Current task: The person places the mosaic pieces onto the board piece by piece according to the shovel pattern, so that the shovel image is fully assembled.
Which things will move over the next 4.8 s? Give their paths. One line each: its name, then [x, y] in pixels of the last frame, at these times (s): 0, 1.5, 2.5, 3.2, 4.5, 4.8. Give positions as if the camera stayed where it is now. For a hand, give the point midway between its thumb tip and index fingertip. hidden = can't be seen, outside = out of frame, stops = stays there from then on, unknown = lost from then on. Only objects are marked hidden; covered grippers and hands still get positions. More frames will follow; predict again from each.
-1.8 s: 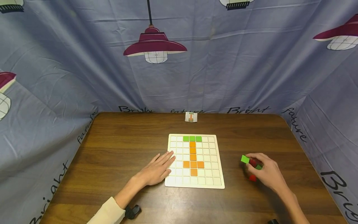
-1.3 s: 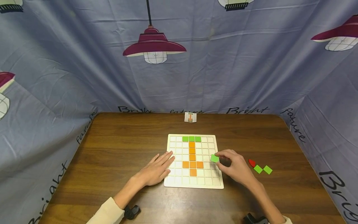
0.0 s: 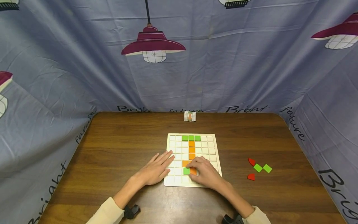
green square tile: [267, 169] [267, 169] [267, 169] [267, 168] [224, 160] [210, 166]
right hand: [192, 172] [225, 162] [272, 165] [271, 169] [227, 162] [213, 167]

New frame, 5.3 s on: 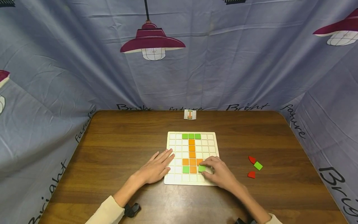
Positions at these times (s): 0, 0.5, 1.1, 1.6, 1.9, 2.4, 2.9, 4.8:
right hand: [204, 170] [203, 171] [203, 171] [204, 171] [213, 168] [253, 165] [265, 167] [257, 167]

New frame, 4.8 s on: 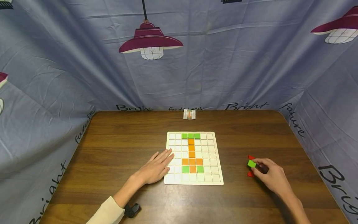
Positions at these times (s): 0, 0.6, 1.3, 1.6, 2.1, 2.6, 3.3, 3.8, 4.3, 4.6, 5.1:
green square tile: [252, 164] [215, 168] [193, 177] stops
right hand: [257, 166] [220, 171] [197, 179] [196, 179] [196, 180] [199, 179] [199, 178] [197, 179] [217, 174] [245, 174] [259, 178]

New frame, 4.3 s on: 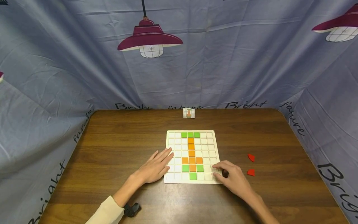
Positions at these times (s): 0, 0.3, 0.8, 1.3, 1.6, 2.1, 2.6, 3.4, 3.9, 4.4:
red quarter-circle tile: [251, 172] [251, 172] [251, 172] [251, 173] [250, 172] [239, 174] [238, 178] [238, 178] [232, 172] [216, 168]
right hand: [217, 173] [245, 173] [259, 177] [253, 174] [253, 174] [239, 173] [240, 179] [240, 179] [235, 174] [219, 170]

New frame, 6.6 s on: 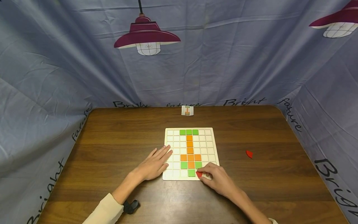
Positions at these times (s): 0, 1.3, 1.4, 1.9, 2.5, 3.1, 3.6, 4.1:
red quarter-circle tile: [249, 154] [249, 154] [249, 154] [249, 154] [249, 154] [229, 155] [194, 164] [184, 171]
right hand: [202, 176] [214, 168] [223, 165] [252, 156] [253, 156] [233, 156] [197, 167] [187, 174]

